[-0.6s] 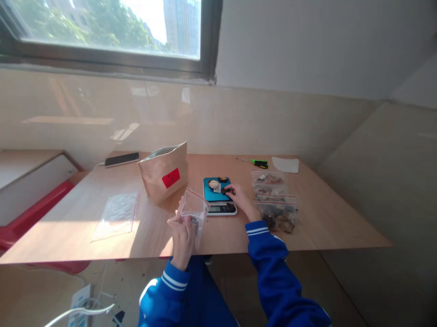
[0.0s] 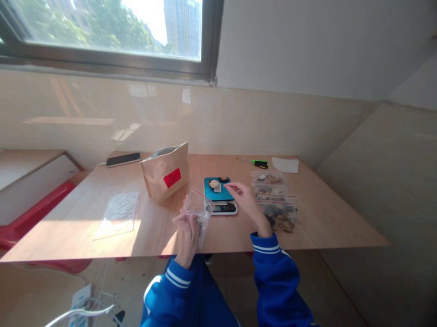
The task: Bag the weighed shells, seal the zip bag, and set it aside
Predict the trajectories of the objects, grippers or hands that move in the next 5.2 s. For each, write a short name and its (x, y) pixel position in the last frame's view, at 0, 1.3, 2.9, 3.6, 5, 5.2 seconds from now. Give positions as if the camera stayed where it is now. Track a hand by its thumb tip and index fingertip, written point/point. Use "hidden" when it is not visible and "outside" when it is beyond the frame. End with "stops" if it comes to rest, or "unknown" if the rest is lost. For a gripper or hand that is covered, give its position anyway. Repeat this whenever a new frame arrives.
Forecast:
clear zip bag of shells: hidden (195, 221) (201, 220) (204, 239) stops
small pile of pale and dark shells: (217, 184) (215, 184) (197, 224) hidden hidden hidden
right hand: (227, 189)/(222, 189) (212, 187)/(212, 179) (205, 218)/(211, 206) (228, 225)/(219, 222) (236, 221)/(228, 220) (241, 222)/(229, 222)

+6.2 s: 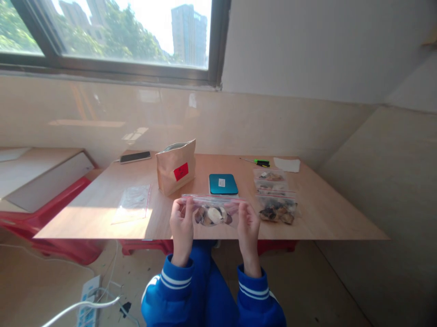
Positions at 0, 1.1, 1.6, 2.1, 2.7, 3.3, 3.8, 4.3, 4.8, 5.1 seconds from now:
clear zip bag of shells: (214, 214) (211, 221) (209, 227) (211, 228) (210, 233) stops
left hand: (191, 199)/(192, 204) (199, 206)/(200, 212) (200, 212)/(199, 217) (200, 213)/(202, 216) (205, 217)/(206, 215) (204, 219)/(205, 215) (209, 219)/(208, 218) (211, 221)/(209, 219) (207, 218)/(207, 218) (207, 217)/(207, 218)
right hand: (240, 203)/(231, 206) (225, 209)/(224, 204) (226, 213)/(223, 212) (227, 214)/(224, 212) (220, 219)/(219, 220) (223, 217)/(222, 218) (217, 223)/(217, 221) (216, 222)/(215, 221) (216, 221)/(213, 219) (219, 219)/(215, 220)

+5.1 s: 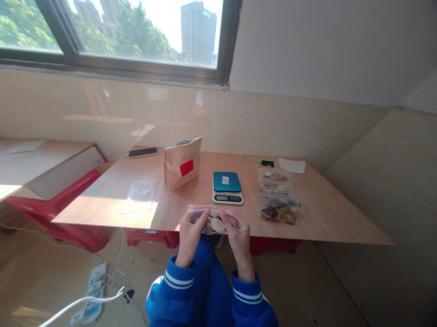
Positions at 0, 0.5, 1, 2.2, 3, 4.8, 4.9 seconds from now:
clear zip bag of shells: (216, 221) (236, 222) (211, 224) (276, 202) stops
brown paper pouch with red label: (182, 163) (182, 163) (182, 163) (182, 163) (188, 168) (186, 186) (187, 186)
left hand: (210, 210)/(210, 211) (187, 200)/(200, 207) (192, 204)/(198, 205) (181, 204)/(187, 207) (191, 161)/(191, 161) (183, 188)/(187, 182) (182, 185)/(187, 179)
right hand: (222, 213)/(218, 214) (251, 207)/(236, 214) (235, 210)/(224, 213) (269, 194)/(280, 195) (203, 181)/(197, 166) unknown

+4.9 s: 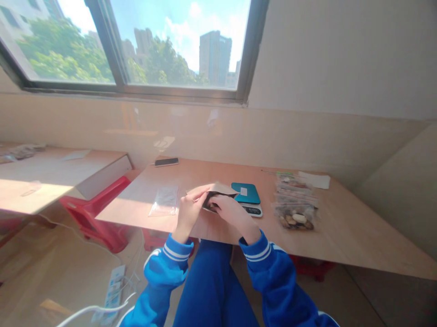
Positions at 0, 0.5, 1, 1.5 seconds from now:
handful of dark shells: hidden (229, 197) (252, 183) (244, 191)
left hand: (208, 193)/(212, 188) (206, 189)/(210, 185) (203, 185)/(206, 182) (204, 185)/(206, 182)
right hand: (213, 205)/(205, 207) (221, 198)/(214, 198) (249, 186)/(247, 184) (244, 192)/(241, 182)

